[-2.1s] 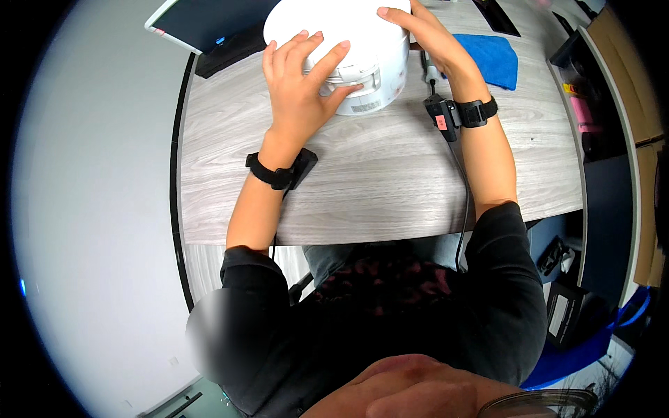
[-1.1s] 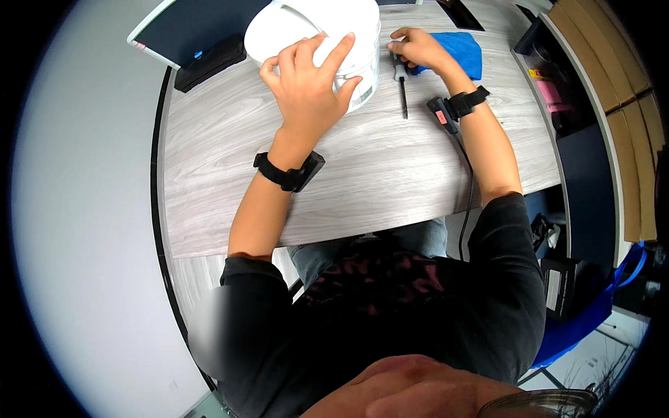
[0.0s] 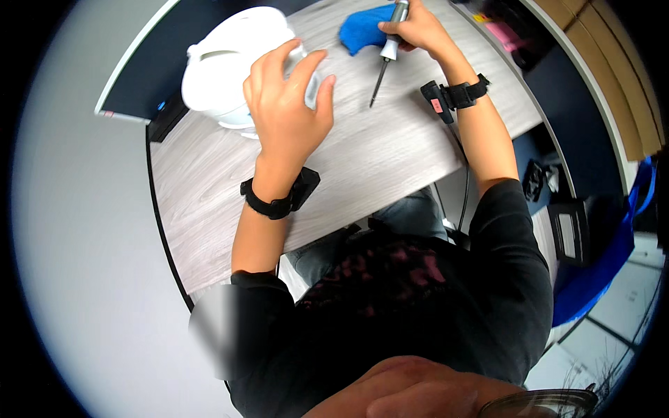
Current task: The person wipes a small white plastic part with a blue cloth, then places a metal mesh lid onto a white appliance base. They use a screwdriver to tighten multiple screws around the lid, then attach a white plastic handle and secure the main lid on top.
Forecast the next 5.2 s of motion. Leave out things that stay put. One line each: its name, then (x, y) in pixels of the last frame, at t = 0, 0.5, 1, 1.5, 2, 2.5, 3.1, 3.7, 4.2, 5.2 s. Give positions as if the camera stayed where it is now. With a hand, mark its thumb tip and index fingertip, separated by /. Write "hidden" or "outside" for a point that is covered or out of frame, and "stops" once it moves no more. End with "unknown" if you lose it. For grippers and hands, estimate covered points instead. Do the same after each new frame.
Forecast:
gray and white screwdriver: (391, 47) (508, 95) (493, 86) (406, 53) (376, 66) (369, 70) (377, 63) (388, 42) (389, 38) (390, 34)
small metal screw: hidden (455, 77) (417, 85) (372, 96) (320, 114) (317, 117) (309, 108) (307, 62) (308, 52) (309, 49)
left hand: (331, 75)/(326, 52) (451, 82)/(447, 66) (437, 76)/(434, 74) (325, 104)/(326, 96) (318, 118)/(317, 109) (319, 119)/(317, 109) (320, 118)/(306, 93) (255, 93)/(246, 78) (271, 87)/(259, 71) (277, 83)/(263, 67)
right hand: (382, 24)/(394, 6) (532, 74)/(536, 75) (519, 63)/(523, 67) (428, 23)/(435, 21) (393, 31)/(399, 30) (388, 39)/(396, 33) (402, 37)/(400, 34) (424, 28)/(422, 23) (423, 28)/(425, 21) (440, 27)/(436, 8)

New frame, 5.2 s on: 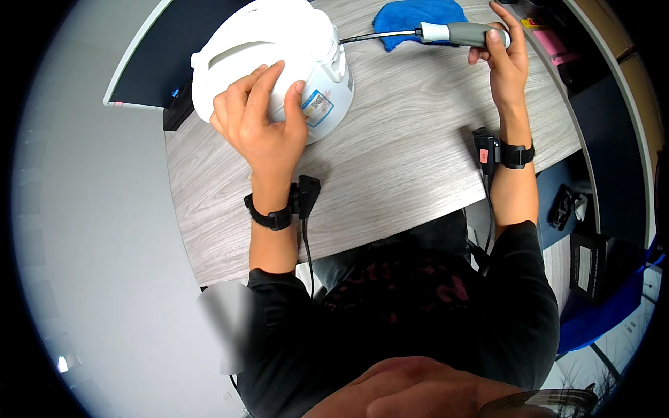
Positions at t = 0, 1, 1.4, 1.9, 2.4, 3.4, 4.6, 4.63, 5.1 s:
right hand: (494, 33)/(488, 9) (506, 28)/(497, 3) (499, 20)/(496, 2) (491, 22)/(496, 3) (485, 20)/(490, 3) (492, 33)/outside (487, 36)/(492, 10) (486, 36)/(491, 11) (487, 37)/(476, 19)

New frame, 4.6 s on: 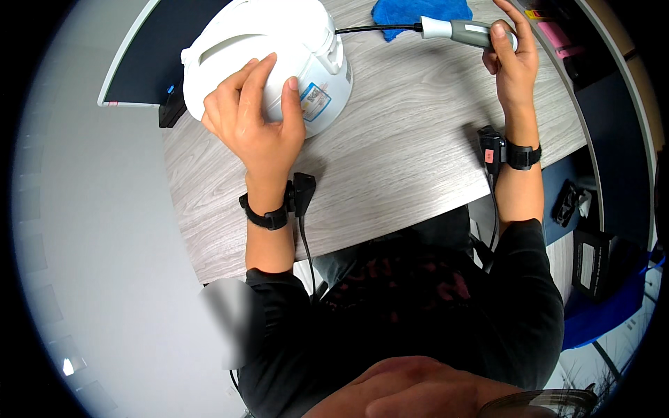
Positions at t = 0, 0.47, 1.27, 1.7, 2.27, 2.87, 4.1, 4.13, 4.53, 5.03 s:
white rice cooker: (270, 63) (270, 63) (269, 65) (265, 68) (252, 78) stops
gray and white screwdriver: (436, 28) (436, 28) (440, 31) (484, 12) (396, 43) (352, 62) (348, 56) stops
blue cloth: (418, 11) (418, 11) (418, 11) (418, 11) (418, 11) (418, 11) (422, 14) (423, 14) (389, 80) (309, 212)
left hand: (294, 81)/(276, 59) (294, 80)/(276, 58) (296, 80)/(277, 59) (281, 83)/(266, 66) (290, 88)/(259, 76) (278, 99)/(249, 93) (347, 135)/(340, 129) (349, 135)/(341, 129) (380, 123)/(356, 87) (365, 131)/(340, 84)
right hand: (492, 27)/(497, 1) (494, 29)/(482, 10) (487, 31)/(480, 21) (519, 24)/(503, 15) (411, 51)/(409, 41) (370, 64)/(380, 60) (420, 24)/outside (420, 24)/outside (398, 53)/(400, 7) (394, 105)/(379, 37)

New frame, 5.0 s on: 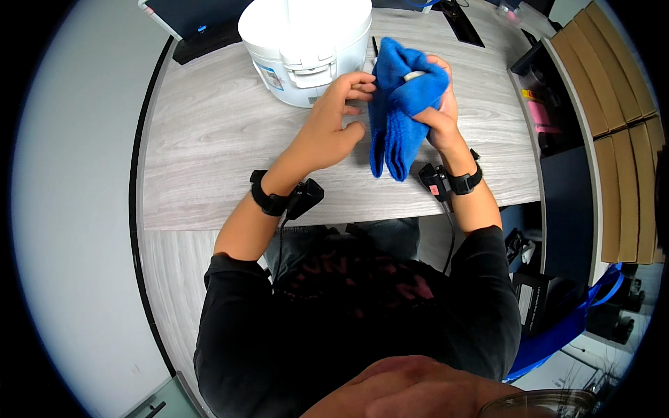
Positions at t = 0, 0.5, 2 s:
blue cloth: (402, 102) (373, 141) (380, 142)
left hand: (373, 122)/(370, 79) (359, 130)/(332, 86) (349, 139)/(337, 112)
right hand: (404, 109)/(412, 59) (416, 100)/(383, 87) (386, 173)/(375, 105)

